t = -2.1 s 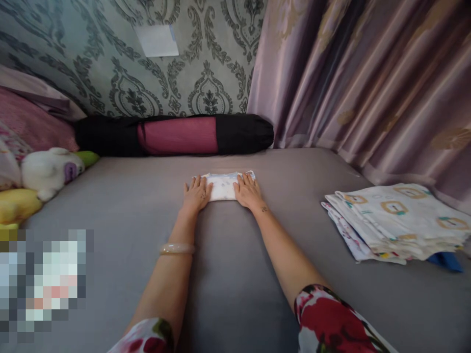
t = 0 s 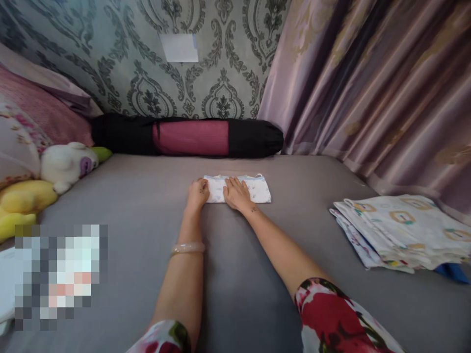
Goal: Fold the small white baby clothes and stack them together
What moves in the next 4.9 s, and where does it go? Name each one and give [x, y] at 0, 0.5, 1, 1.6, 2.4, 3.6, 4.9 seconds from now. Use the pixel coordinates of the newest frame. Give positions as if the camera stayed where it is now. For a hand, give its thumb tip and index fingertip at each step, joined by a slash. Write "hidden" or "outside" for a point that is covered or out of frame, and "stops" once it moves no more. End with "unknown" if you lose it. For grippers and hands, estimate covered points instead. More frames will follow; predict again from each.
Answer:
left hand: [206, 185]/[209, 183] [202, 184]/[206, 181] [196, 183]/[200, 179] [193, 181]/[197, 174] [229, 187]/[230, 183] [225, 185]/[223, 178] [218, 180]/[217, 178]
right hand: [225, 187]/[226, 179] [214, 185]/[217, 177] [211, 186]/[214, 177] [200, 190]/[201, 179] [234, 188]/[234, 180] [251, 183]/[254, 176] [258, 179]/[256, 176]

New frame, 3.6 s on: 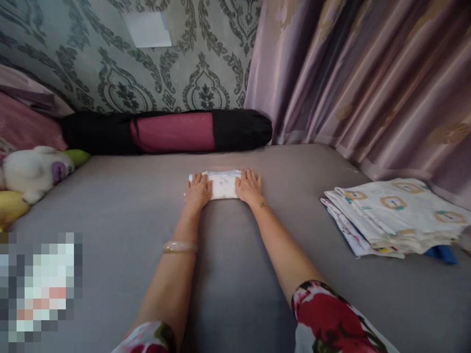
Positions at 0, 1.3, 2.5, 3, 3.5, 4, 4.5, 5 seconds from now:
small white baby garment: [224, 184] [222, 184] [226, 225] [226, 222] stops
left hand: [210, 181]/[209, 174] [203, 176]/[202, 175] [185, 250]/[202, 237] [223, 218]/[228, 205] [224, 217]/[222, 203] [213, 216]/[206, 204] [210, 213]/[204, 202] [226, 220]/[224, 205]
right hand: [238, 178]/[242, 170] [246, 172]/[243, 169] [275, 238]/[260, 238] [229, 219]/[225, 204] [230, 219]/[228, 203] [244, 212]/[248, 199] [244, 212]/[247, 199] [231, 220]/[229, 204]

